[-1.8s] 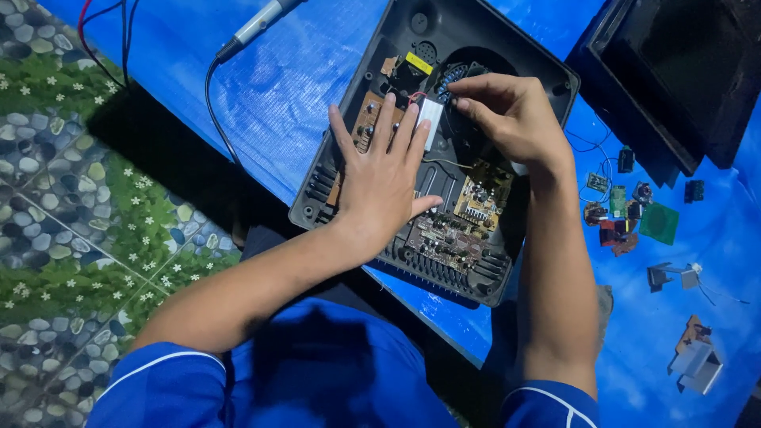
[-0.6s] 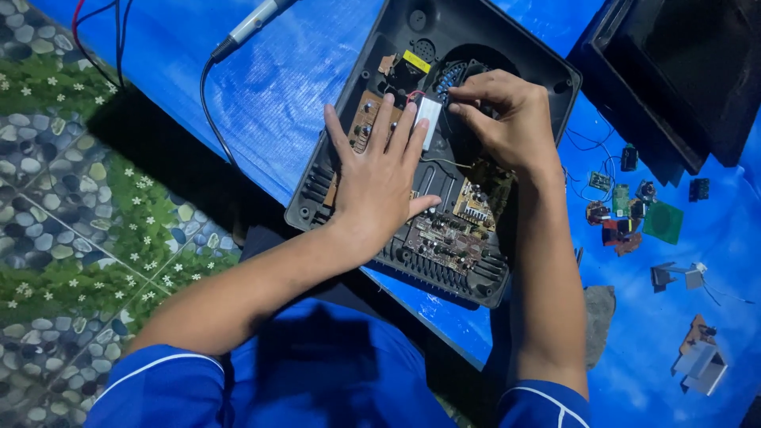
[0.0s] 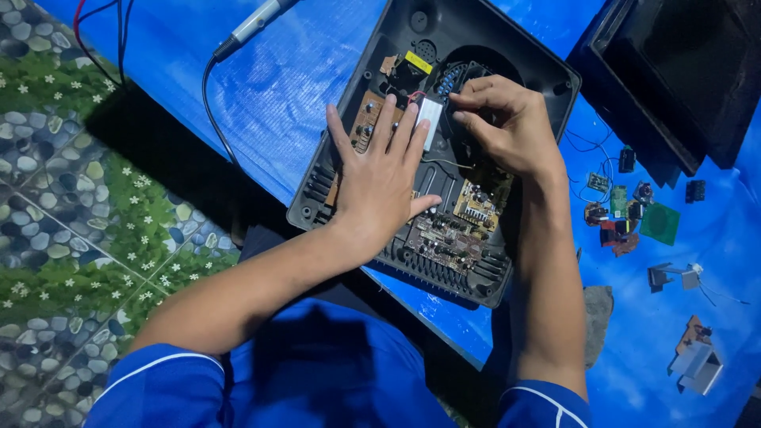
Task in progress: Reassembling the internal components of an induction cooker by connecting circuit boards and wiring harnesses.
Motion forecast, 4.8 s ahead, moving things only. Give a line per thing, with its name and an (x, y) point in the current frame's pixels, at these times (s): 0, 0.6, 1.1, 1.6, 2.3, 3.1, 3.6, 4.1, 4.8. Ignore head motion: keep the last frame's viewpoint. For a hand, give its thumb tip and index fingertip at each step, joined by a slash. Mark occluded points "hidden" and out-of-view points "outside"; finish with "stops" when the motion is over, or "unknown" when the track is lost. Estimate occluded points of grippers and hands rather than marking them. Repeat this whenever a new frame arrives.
red and black wire lead: (417, 94) (417, 94) hidden hidden (436, 73) (441, 66) (440, 64) (439, 65) (437, 72)
left hand: (440, 195)/(421, 121) (438, 193)/(423, 119) (438, 184)/(422, 119) (424, 153)/(408, 84) (444, 134)/(424, 36) (431, 131)/(421, 38) (427, 132)/(420, 39) stops
right hand: (458, 118)/(453, 98) (458, 118)/(452, 103) (424, 92)/(424, 75) (423, 88)/(419, 80) (448, 82)/(446, 70) (453, 74)/(456, 74) (452, 67)/(454, 72) (446, 71)/(445, 65) (443, 73)/(441, 63)

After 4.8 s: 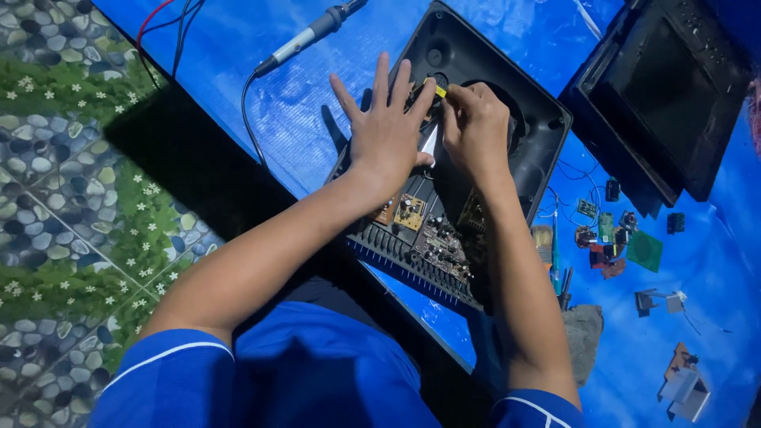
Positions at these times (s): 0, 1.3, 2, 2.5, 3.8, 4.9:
left hand: (427, 157)/(428, 78) (430, 164)/(433, 81) (430, 164)/(434, 79) (428, 160)/(435, 80) (372, 193)/(370, 173) (369, 198)/(370, 172)
right hand: (449, 104)/(447, 95) (471, 102)/(465, 81) (453, 105)/(451, 91) (453, 106)/(455, 94) (399, 170)/(391, 165) (396, 155)/(398, 144)

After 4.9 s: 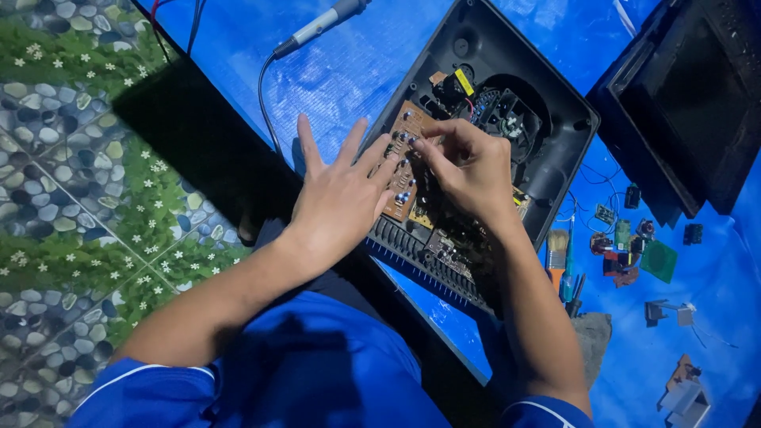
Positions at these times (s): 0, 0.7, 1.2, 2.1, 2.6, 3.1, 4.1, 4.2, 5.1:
right hand: (421, 145)/(424, 133) (423, 145)/(428, 143) (435, 136)/(436, 132) (423, 157)/(423, 150) (422, 160)/(422, 157) (420, 157)/(425, 153) (420, 177)/(427, 173) (424, 183)/(429, 178) (431, 183)/(423, 179)

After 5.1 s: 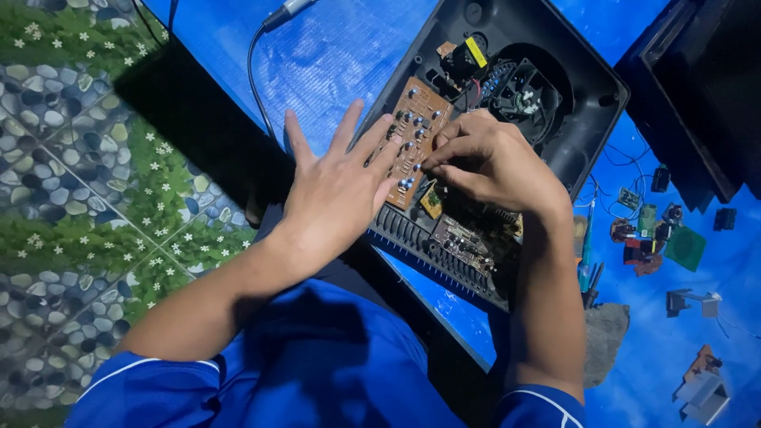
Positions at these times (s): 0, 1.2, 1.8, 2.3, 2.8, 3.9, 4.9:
left hand: (391, 175)/(395, 144) (392, 177)/(394, 146) (399, 182)/(396, 139) (397, 183)/(396, 139) (399, 183)/(398, 141) (430, 184)/(452, 131) (447, 176)/(466, 175)
right hand: (439, 169)/(430, 165) (445, 167)/(445, 159) (443, 164)/(450, 154) (447, 158)/(454, 147) (468, 175)/(480, 118) (529, 178)/(529, 154) (552, 189)/(536, 168)

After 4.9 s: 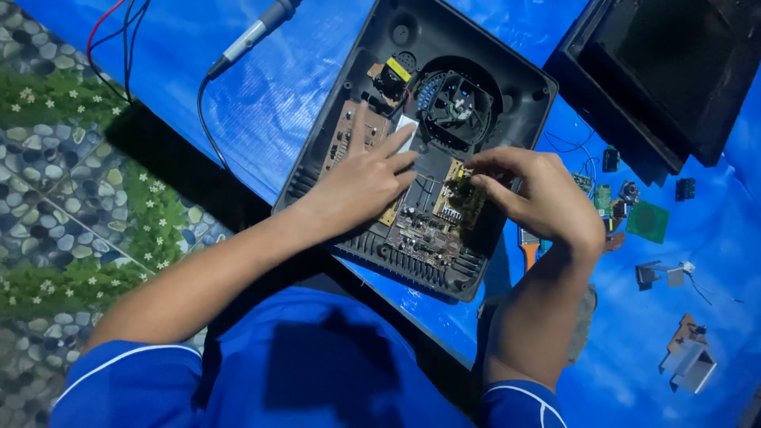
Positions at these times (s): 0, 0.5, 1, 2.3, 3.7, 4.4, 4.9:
thin grey wire: (421, 176) (414, 177) (405, 180) (398, 180) (397, 176) stops
left hand: (394, 179)/(412, 175) (370, 180)/(397, 178) (395, 176)/(400, 142) (353, 192)/(379, 188) (348, 188)/(378, 187) (375, 206)/(388, 195) (384, 199)/(383, 194)
right hand: (483, 180)/(469, 162) (439, 186)/(429, 177) (426, 206)/(416, 190) (414, 187)/(407, 182) (412, 175)/(407, 170) (411, 175)/(408, 170) (409, 170)/(406, 164)

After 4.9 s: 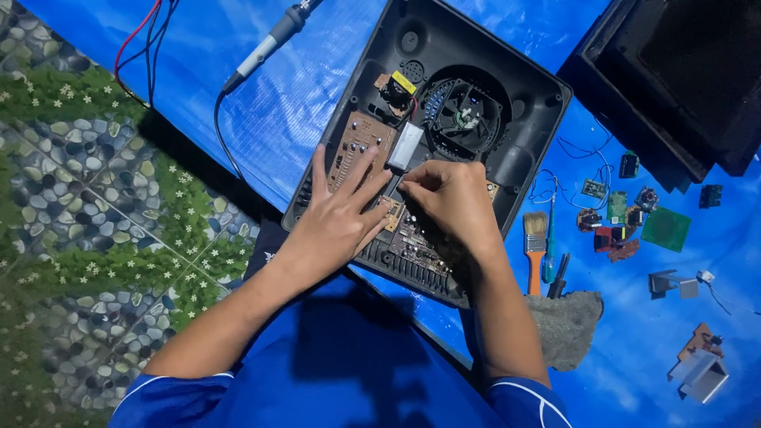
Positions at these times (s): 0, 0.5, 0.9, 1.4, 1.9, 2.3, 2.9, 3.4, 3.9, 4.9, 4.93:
left hand: (385, 218)/(385, 211) (386, 218)/(389, 205) (400, 204)/(405, 172) (388, 205)/(393, 184) (381, 207)/(385, 199) (382, 207)/(383, 196) (380, 218)/(390, 181) (369, 205)/(385, 166) (358, 192)/(360, 134) (360, 189)/(365, 158) (360, 189)/(365, 159)
right hand: (411, 187)/(409, 181) (413, 188)/(411, 183) (419, 199)/(411, 187) (417, 191)/(410, 180) (415, 193)/(409, 181) (418, 192)/(414, 181) (627, 198)/(639, 175) (733, 303)/(748, 295) (670, 303)/(697, 297) (599, 254)/(636, 237) (600, 256)/(636, 239)

